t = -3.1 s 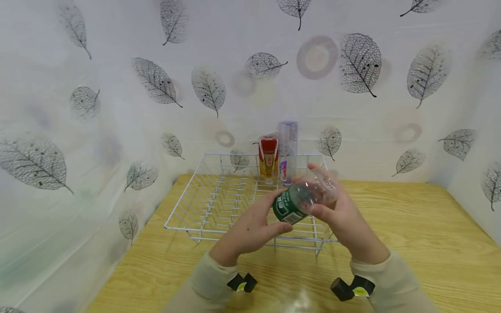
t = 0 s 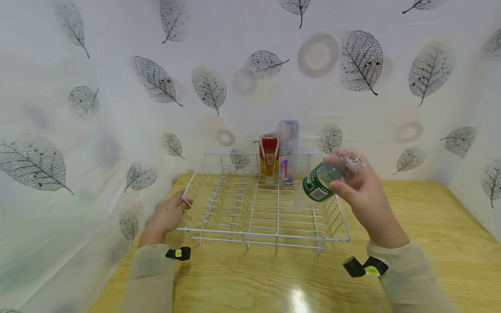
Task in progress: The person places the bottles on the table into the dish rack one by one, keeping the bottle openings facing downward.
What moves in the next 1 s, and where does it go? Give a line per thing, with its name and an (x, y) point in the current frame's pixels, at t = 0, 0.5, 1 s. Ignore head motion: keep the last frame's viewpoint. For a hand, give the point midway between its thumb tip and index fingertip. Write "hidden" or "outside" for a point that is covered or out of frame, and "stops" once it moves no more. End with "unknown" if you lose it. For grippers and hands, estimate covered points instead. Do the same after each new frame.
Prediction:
clear plastic bottle with green label: (326, 179) (324, 155) hidden
right hand: (332, 167) (328, 140) unknown

